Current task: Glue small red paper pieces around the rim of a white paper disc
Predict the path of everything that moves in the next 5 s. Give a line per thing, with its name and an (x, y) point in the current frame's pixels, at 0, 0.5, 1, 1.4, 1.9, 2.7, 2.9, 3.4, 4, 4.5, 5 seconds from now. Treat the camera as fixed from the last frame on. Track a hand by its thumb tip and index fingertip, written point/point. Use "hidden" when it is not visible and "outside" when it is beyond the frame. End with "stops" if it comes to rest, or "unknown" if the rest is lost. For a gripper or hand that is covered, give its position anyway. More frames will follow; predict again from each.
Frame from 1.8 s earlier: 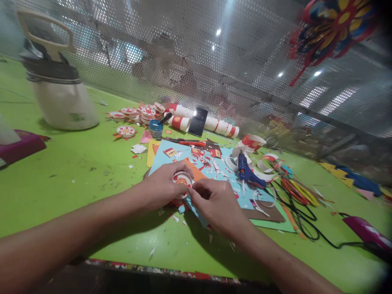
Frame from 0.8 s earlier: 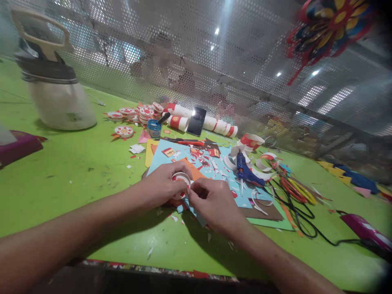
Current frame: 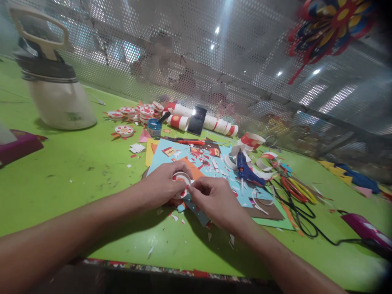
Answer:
white paper disc with red decorations: (181, 184) (181, 184) (182, 189) (184, 191) (202, 169) (188, 164) stops
left hand: (187, 190)/(190, 182) (190, 188)/(191, 182) (189, 194)/(195, 185) (189, 196)/(199, 181) (201, 156)/(206, 160) (193, 166)/(196, 156) (192, 168)/(194, 159) (194, 170)/(197, 161) (198, 169)/(196, 161) (197, 169)/(195, 160) (194, 169)/(193, 158)
right hand: (192, 191)/(191, 202) (192, 191)/(192, 201) (193, 186)/(196, 195) (194, 194)/(197, 194) (212, 178)/(210, 179) (223, 160)/(225, 172) (235, 155)/(237, 171) (221, 170)/(218, 176) (286, 196)/(282, 203) (273, 177)/(269, 188) (273, 177)/(273, 172)

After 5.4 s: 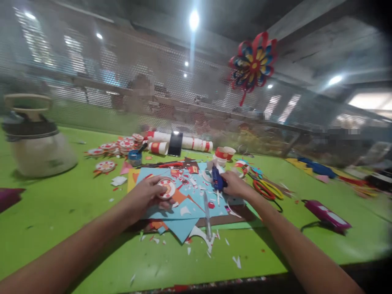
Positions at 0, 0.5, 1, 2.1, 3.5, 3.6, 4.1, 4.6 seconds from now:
white paper disc with red decorations: (166, 189) (167, 188) (166, 189) (168, 193) (167, 191) (166, 191) (166, 191) (158, 181)
blue hot glue gun: (217, 179) (225, 171) (224, 168) (202, 195) (202, 197) (203, 197) (220, 177) (220, 190)
left hand: (172, 189)/(172, 184) (173, 187)/(172, 184) (170, 190)/(171, 186) (172, 192)/(174, 184) (173, 191)/(174, 182) (173, 190)/(173, 182) (170, 191)/(173, 186) (162, 180)/(160, 174)
right hand: (217, 183)/(217, 177) (225, 180)/(223, 174) (222, 175)/(216, 179) (205, 203)/(209, 214) (204, 204)/(203, 209) (204, 204)/(202, 209) (215, 186)/(216, 188) (227, 194)/(220, 190)

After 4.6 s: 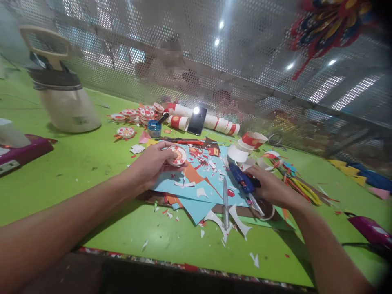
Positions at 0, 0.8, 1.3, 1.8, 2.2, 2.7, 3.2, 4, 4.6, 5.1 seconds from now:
white paper disc with red decorations: (176, 156) (175, 159) (176, 159) (175, 160) (177, 161) (181, 165) (189, 174) stops
left hand: (181, 156)/(179, 149) (178, 161)/(176, 152) (178, 162)/(177, 153) (179, 161)/(177, 153) (180, 162)/(178, 153) (187, 165)/(186, 158) (193, 175)/(194, 168) stops
right hand: (250, 185)/(242, 179) (187, 189)/(187, 195) (188, 190)/(185, 196) (190, 188)/(188, 195) (190, 191)/(186, 198) (195, 175)/(197, 183) (197, 175)/(197, 178) (200, 177)/(198, 181) (201, 178)/(201, 183) (198, 182)/(200, 188)

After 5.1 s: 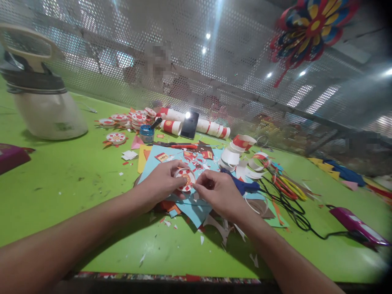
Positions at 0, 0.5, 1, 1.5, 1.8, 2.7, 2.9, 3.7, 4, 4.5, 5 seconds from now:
right hand: (195, 186)/(198, 192) (195, 185)/(198, 191) (195, 187)/(198, 194) (200, 180)/(204, 189) (194, 185)/(200, 192) (196, 187)/(197, 195) (196, 188)/(196, 195) (194, 187)/(198, 196) (196, 189)/(198, 197) (198, 191)/(197, 200) (194, 190)/(196, 199)

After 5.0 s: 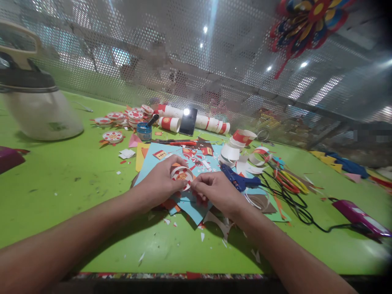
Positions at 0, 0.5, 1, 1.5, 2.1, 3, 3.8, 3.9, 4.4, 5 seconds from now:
left hand: (191, 183)/(187, 170) (190, 185)/(187, 171) (192, 186)/(187, 174) (192, 184)/(189, 172) (189, 186)/(189, 172) (190, 186)/(191, 172) (194, 185)/(193, 179) stops
right hand: (193, 187)/(195, 196) (195, 188)/(196, 197) (192, 188)/(195, 198) (191, 185)/(196, 198) (200, 177)/(198, 184) (202, 173)/(197, 177) (199, 181)/(197, 188) stops

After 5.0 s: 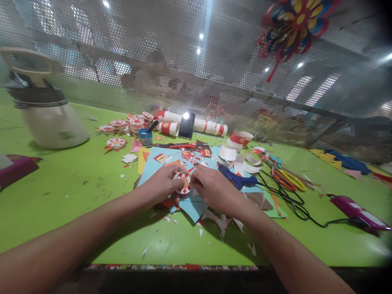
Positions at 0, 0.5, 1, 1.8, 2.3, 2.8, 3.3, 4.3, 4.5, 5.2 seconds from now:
white paper disc with red decorations: (183, 182) (183, 181) (183, 181) (179, 175) (179, 171) (184, 175) (186, 181) (184, 192) (183, 188) (181, 180)
left hand: (188, 185)/(190, 180) (188, 183)/(190, 177) (188, 184)/(189, 176) (186, 176)/(185, 165) (185, 171)/(182, 168) (190, 176)/(189, 175) (191, 181)/(192, 172) (197, 180)/(194, 186) (194, 177)/(189, 183) (192, 170)/(186, 174)
right hand: (196, 182)/(194, 187) (196, 182)/(193, 189) (198, 179)/(195, 185) (201, 175)/(194, 179) (199, 174)/(193, 173) (199, 170)/(199, 167) (199, 171)/(198, 163) (191, 179)/(186, 174) (206, 163)/(203, 163) (257, 178)/(248, 175)

